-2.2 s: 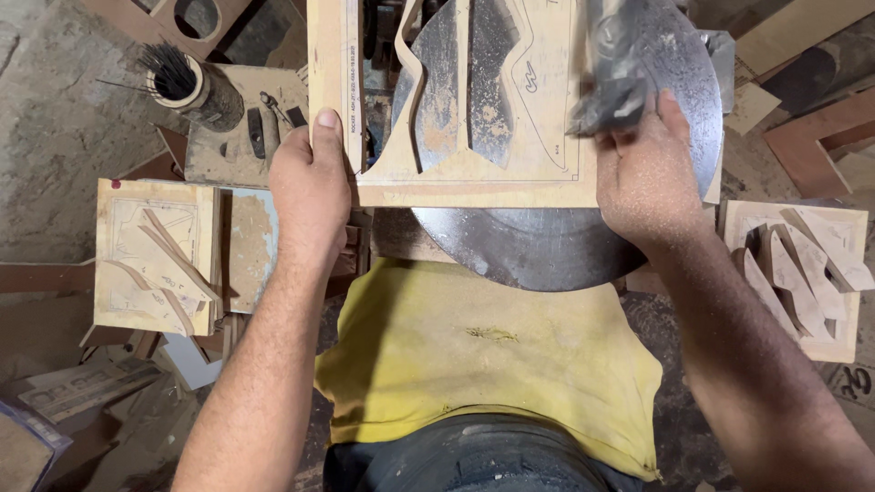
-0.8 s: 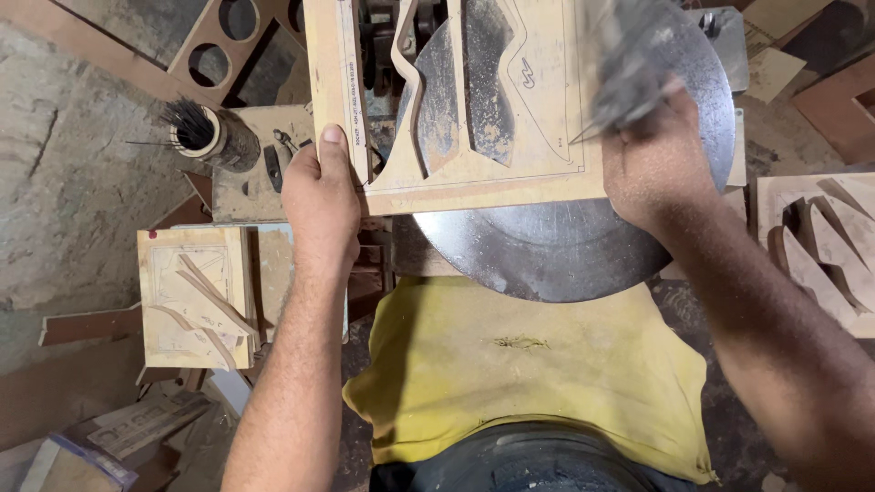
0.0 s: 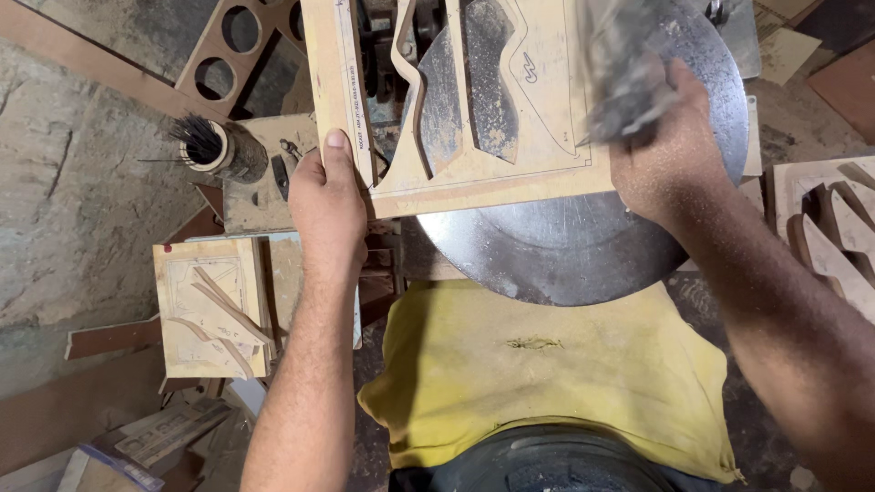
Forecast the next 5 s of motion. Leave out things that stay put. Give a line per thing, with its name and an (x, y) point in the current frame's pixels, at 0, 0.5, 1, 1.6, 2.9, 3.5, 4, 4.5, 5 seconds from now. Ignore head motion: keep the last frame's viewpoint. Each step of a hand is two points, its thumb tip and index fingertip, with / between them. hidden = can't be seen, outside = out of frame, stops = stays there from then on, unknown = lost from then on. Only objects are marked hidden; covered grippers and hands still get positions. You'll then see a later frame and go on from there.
plywood board with cut-out pattern: (458, 60) (458, 59) (459, 45) (459, 46) (526, 266) (567, 281) (568, 279) (568, 274) (575, 265)
left hand: (331, 135)/(360, 166) (332, 134)/(365, 162) (337, 135)/(365, 166) (337, 141)/(366, 163) (454, 280)/(473, 269) (420, 224)/(403, 254) (417, 226)/(409, 256) stops
right hand: (620, 114)/(616, 100) (613, 106)/(634, 53) (619, 121)/(609, 120) (603, 164)/(605, 128) (606, 113)/(593, 85) (585, 105)/(565, 66) (592, 109)/(588, 80) (587, 100)/(592, 60) (567, 72)/(556, 46)

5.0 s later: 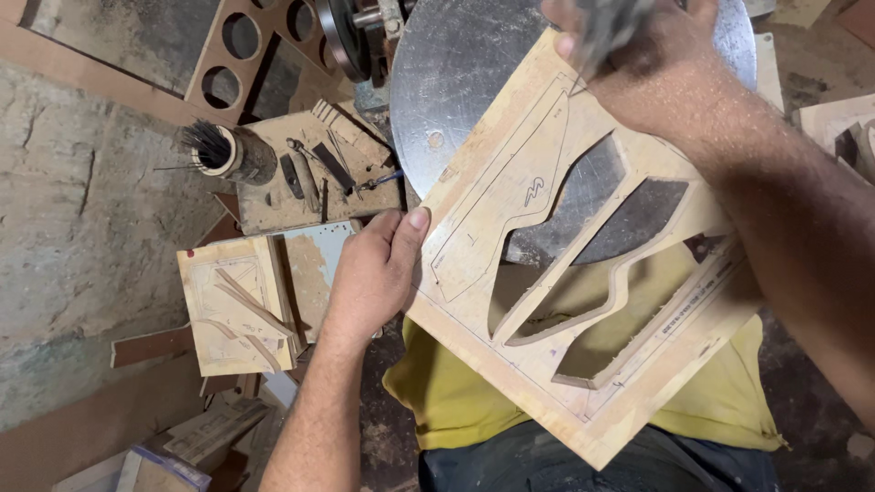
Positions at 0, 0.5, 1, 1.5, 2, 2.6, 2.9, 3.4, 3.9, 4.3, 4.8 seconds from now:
plywood board with cut-out pattern: (585, 246) (600, 243) (605, 238) (613, 245) (617, 233) (622, 230) (624, 221) (624, 231) (623, 235) (621, 232) (614, 227)
left hand: (420, 215)/(418, 245) (438, 232)/(430, 265) (444, 236)/(441, 266) (447, 235)/(443, 266) (453, 234)/(448, 273) (459, 239)/(459, 265) (460, 238)/(461, 268) (463, 251)/(464, 268) (462, 255)/(462, 277) (461, 254)/(460, 274) (456, 246)/(455, 274)
right hand: (563, 46)/(551, 19) (558, 41)/outside (551, 49)/(547, 6) (634, 141)/(630, 96) (632, 120)/(615, 64) (628, 114)/(630, 115) (623, 105)/(604, 72) (634, 116)/(615, 83) (624, 122)/(608, 96) (631, 119)/(613, 86) (622, 117)/(619, 113)

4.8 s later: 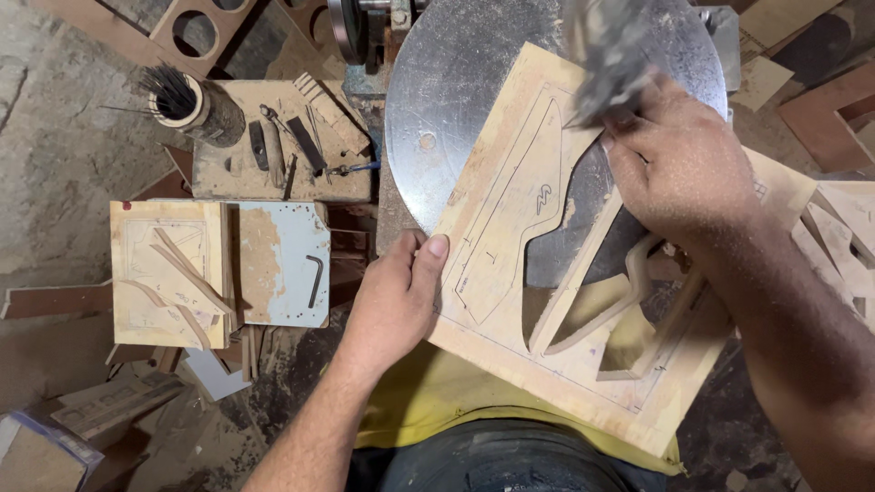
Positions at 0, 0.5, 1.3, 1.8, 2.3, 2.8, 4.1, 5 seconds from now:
plywood board with cut-out pattern: (591, 246) (593, 233) (601, 224) (597, 219) (596, 212) (597, 206) (597, 197) (601, 187)
left hand: (438, 240)/(430, 268) (440, 233)/(434, 262) (446, 231)/(426, 243) (443, 223)/(420, 227) (442, 215)/(417, 218) (440, 211)/(410, 209) (441, 200)/(403, 193) (450, 191)/(405, 181)
right hand: (613, 144)/(610, 140) (618, 133)/(604, 104) (615, 114)/(602, 93) (617, 126)/(602, 109) (607, 111)/(601, 81) (623, 111)/(624, 92) (614, 115)/(614, 29) (609, 126)/(615, 69)

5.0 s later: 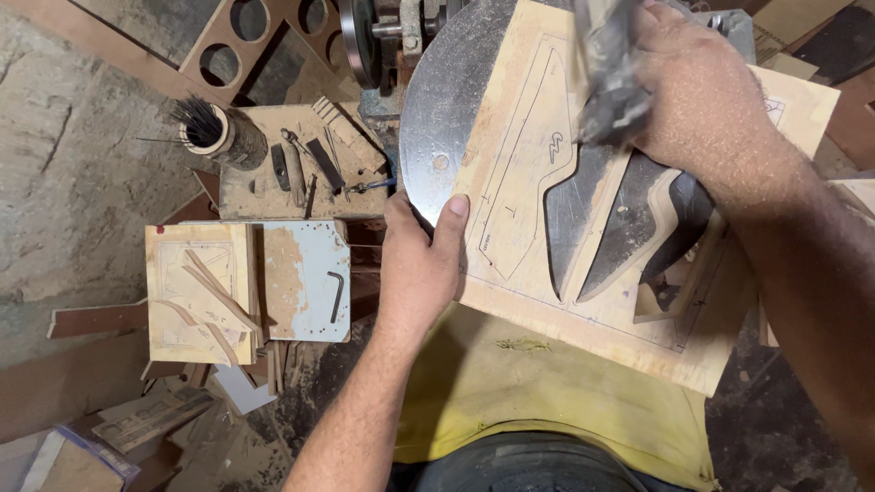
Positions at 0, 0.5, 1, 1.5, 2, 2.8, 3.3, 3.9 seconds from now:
plywood board with cut-out pattern: (608, 191) (604, 190) (607, 185) (613, 179) (620, 178) (623, 151) (629, 128) (621, 107)
left hand: (459, 200)/(416, 192) (491, 174)/(469, 96) (547, 123)/(581, 84) (545, 126)/(576, 88) (543, 128)/(567, 82) (533, 132)/(547, 81) (527, 130)/(538, 80) (527, 131)/(525, 76)
right hand: (615, 130)/(618, 75) (624, 130)/(618, 68) (612, 111)/(609, 82) (706, 295)/(729, 271) (732, 262)/(793, 215) (746, 182)/(761, 137) (758, 127)/(782, 59) (755, 64)/(768, 5)

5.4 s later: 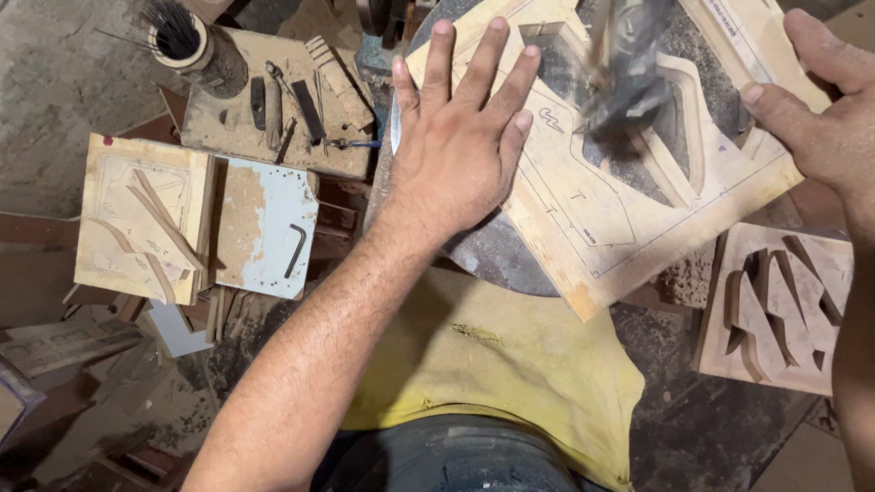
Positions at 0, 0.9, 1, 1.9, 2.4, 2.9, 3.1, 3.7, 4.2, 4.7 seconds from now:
plywood board with cut-out pattern: (618, 109) (614, 103) (615, 103) (613, 117) (622, 114) (628, 113) (629, 109) (631, 126) (640, 142) (638, 154)
left hand: (522, 117)/(531, 55) (523, 107)/(532, 45) (524, 106)/(533, 44) (521, 137)/(517, 64) (525, 122)/(531, 51) (526, 101)/(546, 35) (530, 95)/(551, 30) (537, 87)/(569, 27) (550, 84)/(583, 25) (570, 78)/(598, 26)
right hand: (752, 86)/(780, 34) (754, 86)/(790, 26) (751, 84)/(788, 25) (752, 88)/(768, 31) (752, 96)/(768, 63) (755, 126)/(742, 82) (760, 134)/(734, 95) (749, 187)/(716, 148) (759, 226)/(741, 222) (734, 269)/(718, 249)

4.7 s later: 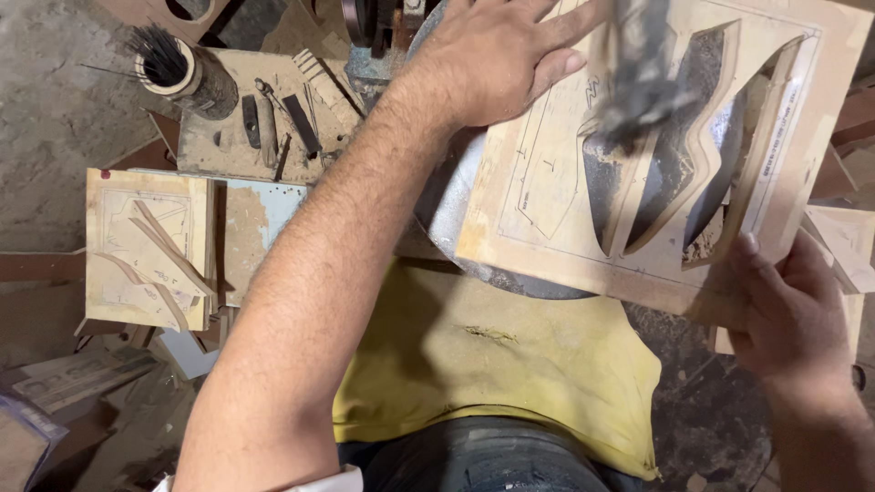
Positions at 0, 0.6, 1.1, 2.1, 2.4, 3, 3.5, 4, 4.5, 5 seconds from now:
plywood board with cut-out pattern: (649, 133) (646, 138) (649, 131) (648, 111) (647, 109) (647, 103) (643, 99) (642, 97) (639, 81) (638, 55)
left hand: (577, 60)/(602, 6) (539, 122)/(553, 57) (539, 120)/(559, 55) (534, 105)/(555, 40) (536, 101)/(554, 38) (537, 94)/(555, 29) (537, 91)/(552, 28) (535, 83)/(546, 21) (530, 79)/(537, 12) (526, 78)/(521, 7)
right hand: (753, 241)/(735, 223) (732, 251)/(722, 235) (728, 247)/(716, 233) (726, 224)/(715, 217) (727, 219)/(716, 216) (733, 211)/(720, 214) (732, 207)/(721, 219) (732, 199)/(718, 202) (742, 171)/(718, 175) (746, 138)/(741, 132)

